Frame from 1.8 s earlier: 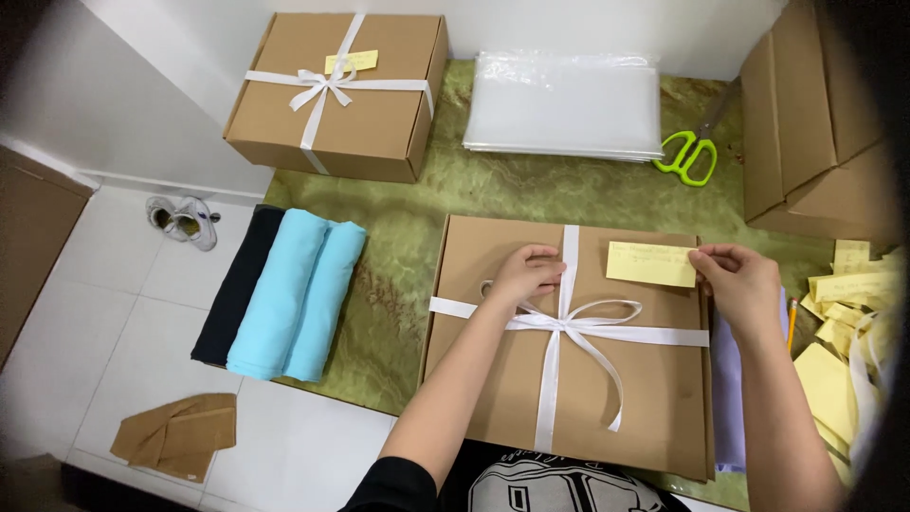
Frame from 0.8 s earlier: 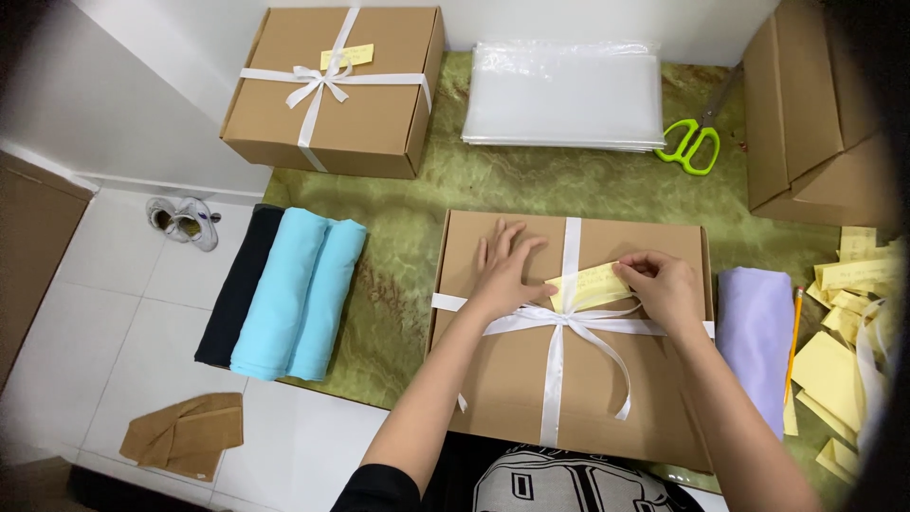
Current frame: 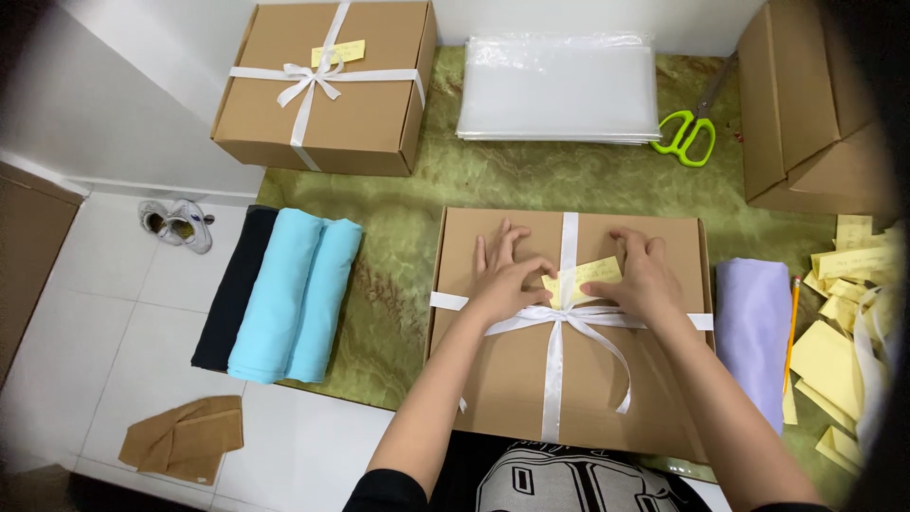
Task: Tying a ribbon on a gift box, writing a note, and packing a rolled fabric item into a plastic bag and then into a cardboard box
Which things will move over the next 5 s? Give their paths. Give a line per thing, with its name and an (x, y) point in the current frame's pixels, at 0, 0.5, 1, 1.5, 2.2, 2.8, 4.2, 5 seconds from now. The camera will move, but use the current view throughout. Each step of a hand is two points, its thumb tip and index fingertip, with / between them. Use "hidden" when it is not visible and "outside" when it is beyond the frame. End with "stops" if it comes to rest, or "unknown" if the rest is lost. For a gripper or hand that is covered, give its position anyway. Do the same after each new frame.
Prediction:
yellow paper note: (583, 282) (586, 281) (585, 282) (582, 279) (576, 293) (475, 156) (319, 5) (317, 4)
cardboard gift box with white ribbon: (569, 327) (569, 327) (569, 327) (570, 322) (563, 342) (453, 216) (298, 43) (297, 46)
left hand: (554, 299)/(552, 277) (555, 300)/(553, 278) (552, 299)/(551, 278) (468, 265)/(460, 251) (437, 312)/(424, 307) (295, 185)/(309, 191) (188, 47)/(188, 36) (471, 137)/(468, 120)
right hand: (586, 293)/(617, 236) (632, 277)/(652, 227) (614, 262)/(644, 232) (716, 299)/(718, 282) (687, 384)/(674, 376) (608, 259)/(605, 250) (406, 73)/(417, 72) (593, 201)/(608, 188)

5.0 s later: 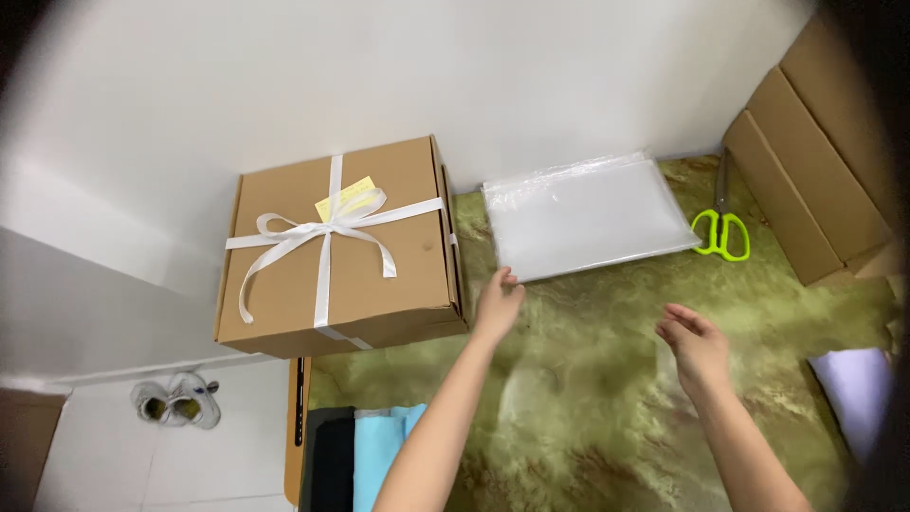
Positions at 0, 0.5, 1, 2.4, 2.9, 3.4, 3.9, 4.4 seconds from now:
clear plastic zip bag: (586, 216) (589, 215) (583, 216) (594, 377) (605, 420) (624, 405) (698, 342) (630, 357)
left hand: (527, 291)/(514, 271) (520, 273)/(517, 276) (516, 269)/(493, 272) (595, 498)/(612, 488) (536, 500)/(569, 488) (550, 473)/(560, 456) (574, 417)/(594, 402) (567, 434)/(555, 411)
right hand: (662, 323)/(671, 305) (691, 338)/(690, 325) (684, 336)/(679, 328) (743, 425)/(678, 409) (714, 489)/(714, 441) (753, 475)/(729, 428) (842, 463)/(880, 422) (656, 468)/(656, 438)

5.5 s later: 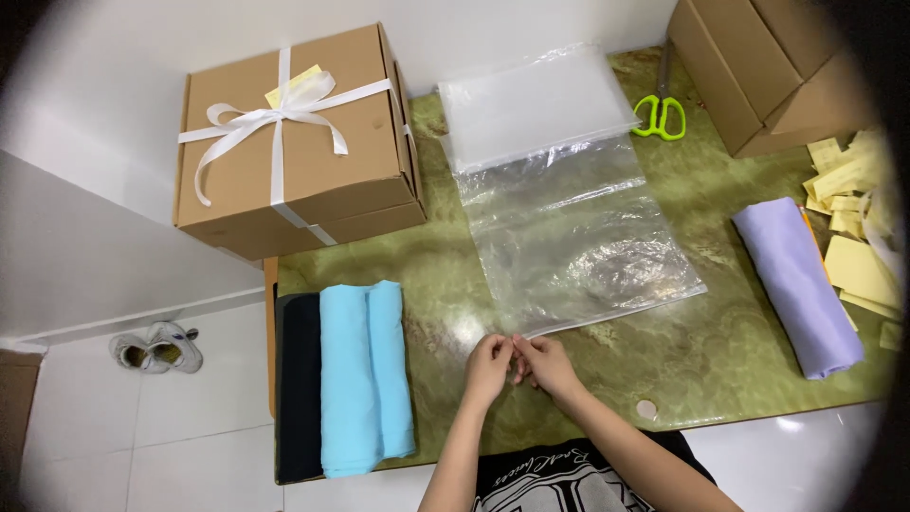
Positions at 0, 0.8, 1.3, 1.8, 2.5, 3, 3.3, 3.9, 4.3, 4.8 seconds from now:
clear plastic zip bag: (572, 235) (562, 232) (563, 232) (561, 230) (571, 237) (560, 249) (578, 220) (560, 208) (562, 229) (564, 260)
light blue rolled fabric: (350, 378) (350, 378) (350, 378) (350, 378) (350, 378) (350, 378) (350, 378) (340, 371) (348, 365) (452, 328)
left hand: (510, 341)/(513, 350) (503, 330)/(489, 323) (545, 343)/(533, 327) (544, 340)/(535, 327) (546, 298)/(548, 302) (547, 316)/(545, 316) (515, 308)/(512, 305) (357, 346)/(311, 347) (374, 344)/(327, 339) (475, 289)/(436, 269)
right hand: (513, 337)/(512, 355) (677, 300)/(669, 313) (675, 300)/(666, 315) (689, 299)/(679, 312) (568, 296)/(567, 257) (546, 260)/(550, 201) (549, 226)/(567, 161) (553, 294)/(570, 227) (556, 347)/(548, 285) (556, 303)/(524, 307)

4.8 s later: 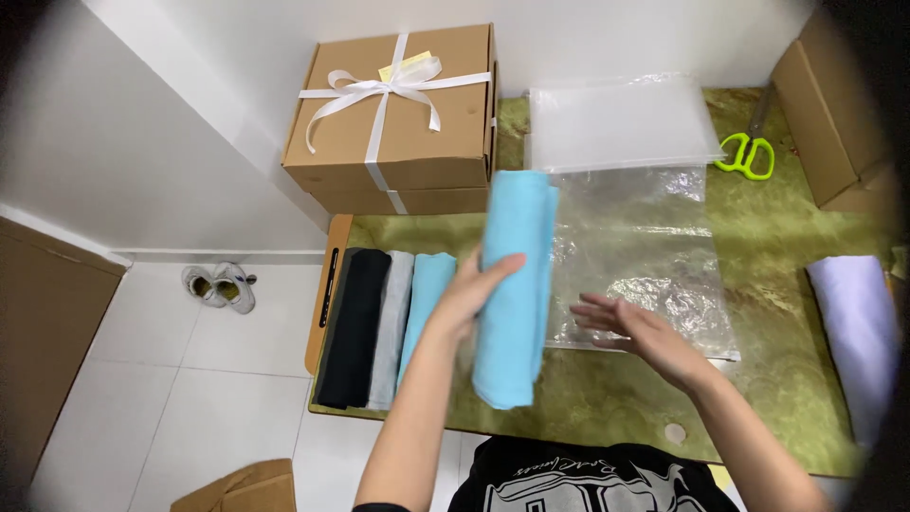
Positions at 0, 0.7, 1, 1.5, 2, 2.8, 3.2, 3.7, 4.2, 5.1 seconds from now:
clear plastic zip bag: (630, 256) (625, 252) (615, 253) (619, 248) (623, 247) (628, 243) (628, 241) (633, 241) (647, 249) (622, 273)
light blue rolled fabric: (513, 289) (665, 350) (699, 363) (698, 366) (691, 368) (703, 403) (691, 405) (679, 370) (667, 295) (629, 281)
left hand: (546, 252)/(506, 239) (623, 350)/(611, 320) (565, 355)/(570, 333) (567, 347)/(569, 342) (571, 341)/(569, 344) (570, 323)/(594, 308) (568, 317)/(606, 283) (561, 322)/(605, 286) (607, 361)/(643, 351) (553, 337)/(525, 308)
right hand: (615, 291)/(579, 297) (678, 305)/(673, 320) (699, 300)/(700, 329) (679, 304)/(685, 333) (672, 312)/(680, 338) (661, 357)/(664, 350) (651, 371)/(653, 358) (657, 323)/(665, 336) (671, 274)/(684, 305) (628, 317)/(628, 282)

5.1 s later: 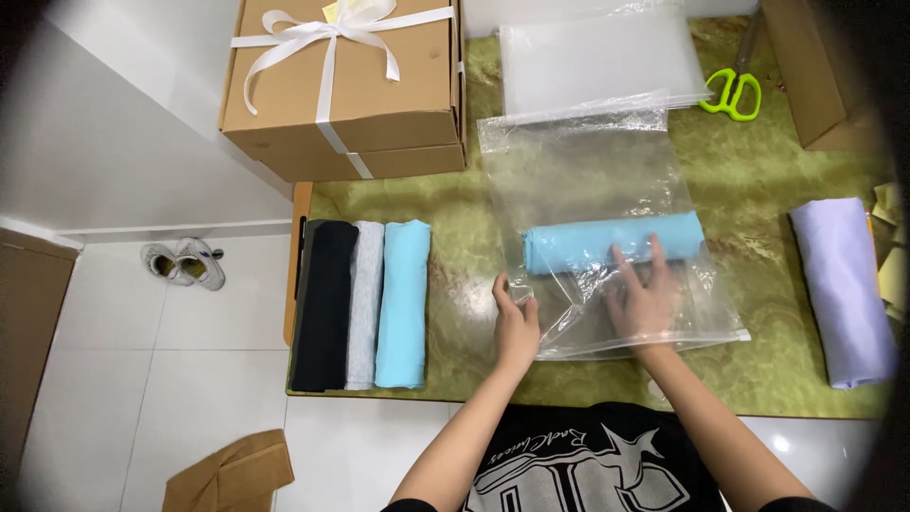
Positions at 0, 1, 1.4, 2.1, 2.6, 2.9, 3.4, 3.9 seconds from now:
clear plastic zip bag: (604, 235) (602, 232) (615, 228) (593, 255) (585, 252) (575, 268) (575, 275) (574, 263)
light blue rolled fabric: (611, 243) (576, 142) (576, 126) (577, 141) (577, 141) (565, 161) stops
left hand: (534, 306)/(505, 277) (527, 300)/(530, 279) (523, 302)/(529, 290) (502, 326)/(489, 296) (497, 316)/(484, 288) (472, 339)/(470, 281) (537, 229)/(521, 187) (538, 230)/(524, 192)
right hand: (611, 279)/(611, 244) (566, 196)/(565, 164) (569, 188)/(566, 149) (634, 312)/(667, 281) (641, 352)/(616, 342) (660, 237)/(644, 223) (593, 220)/(594, 195) (554, 222)/(554, 198)

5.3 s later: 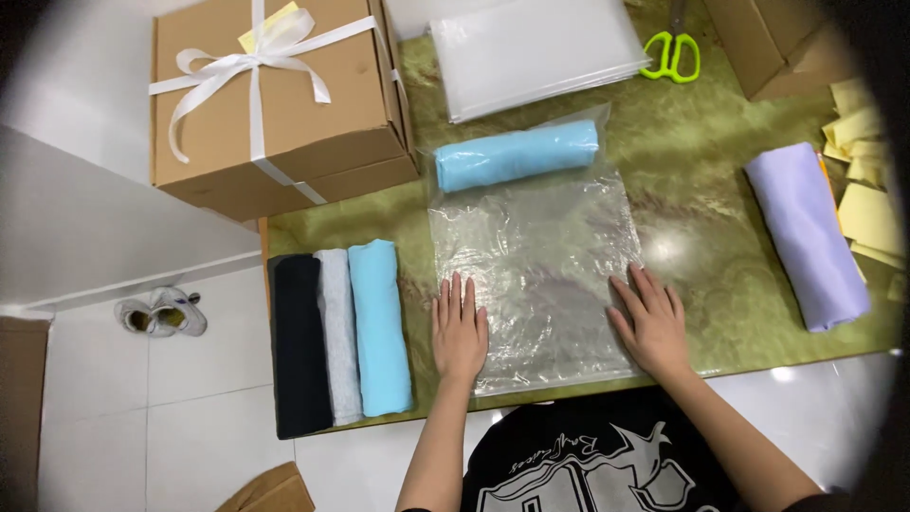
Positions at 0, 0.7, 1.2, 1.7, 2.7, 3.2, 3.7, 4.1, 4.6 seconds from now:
clear plastic zip bag: (537, 259) (541, 263) (536, 253) (528, 245) (522, 247) (525, 236) (539, 230) (538, 232) (555, 262)
left hand: (484, 309)/(471, 281) (593, 333)/(585, 299) (601, 276)/(595, 261) (598, 250)/(592, 268) (591, 253)/(579, 283) (591, 244)/(587, 262) (552, 302)/(539, 321) (444, 328)/(429, 347) (454, 267)/(439, 260)
right hand: (609, 310)/(610, 280) (637, 283)/(620, 299) (615, 272)/(607, 259) (601, 253)/(594, 258) (603, 246)/(594, 254) (602, 238)/(594, 252) (672, 195)/(658, 205) (684, 208)/(674, 235) (689, 208)/(671, 220)

